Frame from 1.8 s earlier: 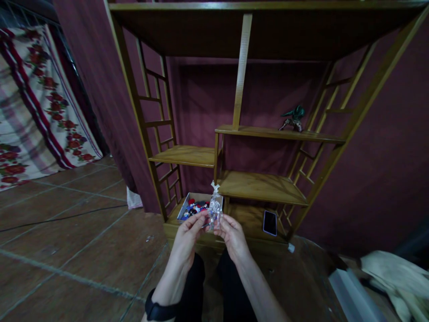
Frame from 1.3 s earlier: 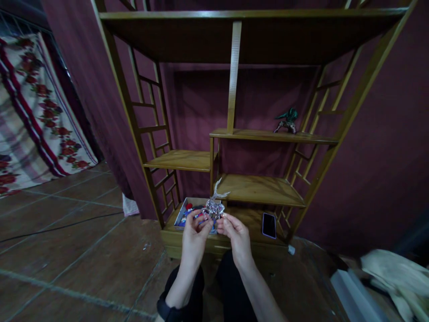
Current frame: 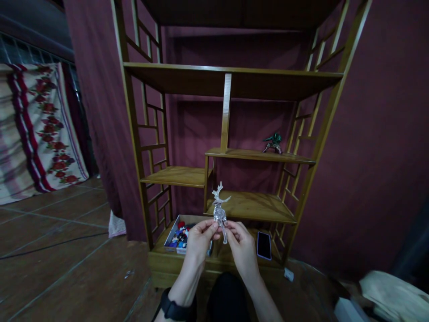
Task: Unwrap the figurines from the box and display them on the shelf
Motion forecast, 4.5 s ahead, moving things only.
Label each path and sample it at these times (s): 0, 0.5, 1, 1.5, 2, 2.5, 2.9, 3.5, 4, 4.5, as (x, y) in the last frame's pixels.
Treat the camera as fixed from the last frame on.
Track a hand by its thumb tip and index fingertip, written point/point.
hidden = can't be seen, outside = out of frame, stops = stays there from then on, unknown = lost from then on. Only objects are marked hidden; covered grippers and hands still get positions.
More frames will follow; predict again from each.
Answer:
clear crystal deer figurine: (219, 213) (227, 205) (231, 195) (243, 186) (253, 178) (258, 162) (260, 150) (261, 141) (259, 129) (253, 131)
left hand: (220, 225)/(219, 222) (225, 221)/(225, 216) (232, 210)/(228, 206) (242, 199)/(239, 195) (252, 188)/(248, 186) (255, 173)/(252, 171) (254, 159)/(253, 158) (257, 153)/(254, 151) (255, 140)/(252, 138) (249, 140)/(247, 139)
right hand: (228, 230)/(223, 225) (234, 221)/(229, 216) (253, 217)/(246, 210) (255, 212)/(250, 204) (264, 201)/(258, 195) (269, 178)/(264, 175) (266, 168)/(261, 166) (270, 157)/(266, 153) (267, 140)/(263, 140) (260, 139)/(257, 140)

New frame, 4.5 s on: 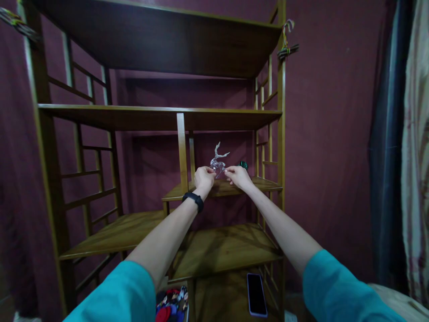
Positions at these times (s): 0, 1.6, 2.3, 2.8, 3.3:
clear crystal deer figurine: (218, 165) (212, 171) stops
right hand: (226, 173)/(224, 174) (220, 181)/(218, 179) stops

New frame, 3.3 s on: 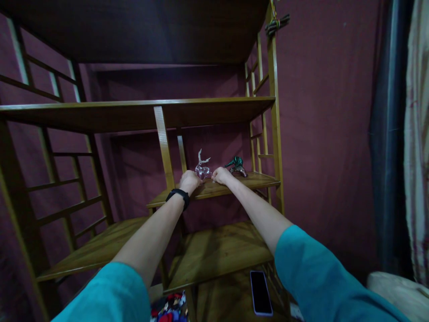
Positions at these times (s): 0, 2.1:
right hand: (213, 181)/(213, 180) (235, 164)/(230, 163)

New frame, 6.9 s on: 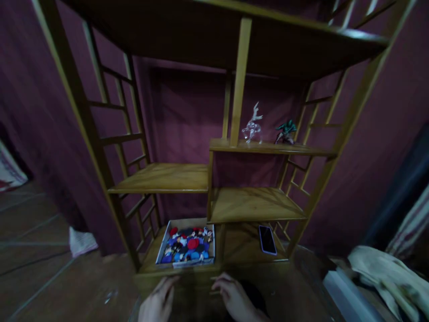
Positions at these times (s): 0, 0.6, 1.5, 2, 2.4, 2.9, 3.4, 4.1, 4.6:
right hand: (224, 295)/(212, 293) (206, 264)/(195, 264) (197, 256)/(191, 261) (203, 244)/(197, 245) (197, 249)/(188, 245) (202, 247)/(197, 251) (206, 238)/(201, 239) (204, 237)/(200, 238) (191, 243)/(189, 243)

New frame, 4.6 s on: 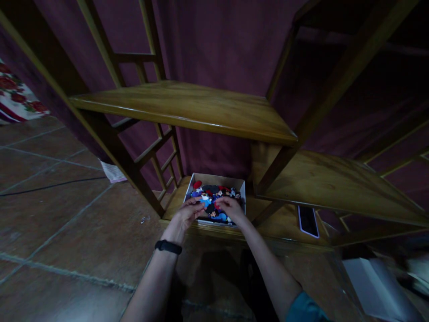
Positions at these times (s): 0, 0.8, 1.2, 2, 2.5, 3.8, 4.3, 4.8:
small blue and white figurine: (205, 201) (206, 202) (206, 201) (180, 196) (178, 195) (193, 196) (210, 201) (215, 201)
left hand: (205, 206)/(203, 199) (208, 208)/(209, 199) (207, 202)/(205, 199) (183, 196)/(180, 194) (179, 196)/(177, 193) (197, 200)/(194, 195) (212, 203)/(209, 197) (217, 207)/(213, 199)

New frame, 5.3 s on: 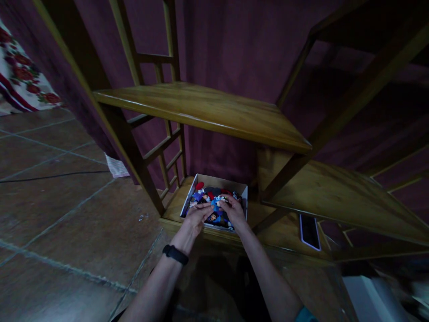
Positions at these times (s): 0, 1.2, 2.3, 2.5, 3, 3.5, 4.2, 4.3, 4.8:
left hand: (215, 208)/(213, 204) (212, 206)/(209, 205) (209, 209)/(208, 203) (209, 207)/(208, 203) (209, 205)/(207, 201) (216, 204)/(215, 194) (216, 203)/(215, 198) stops

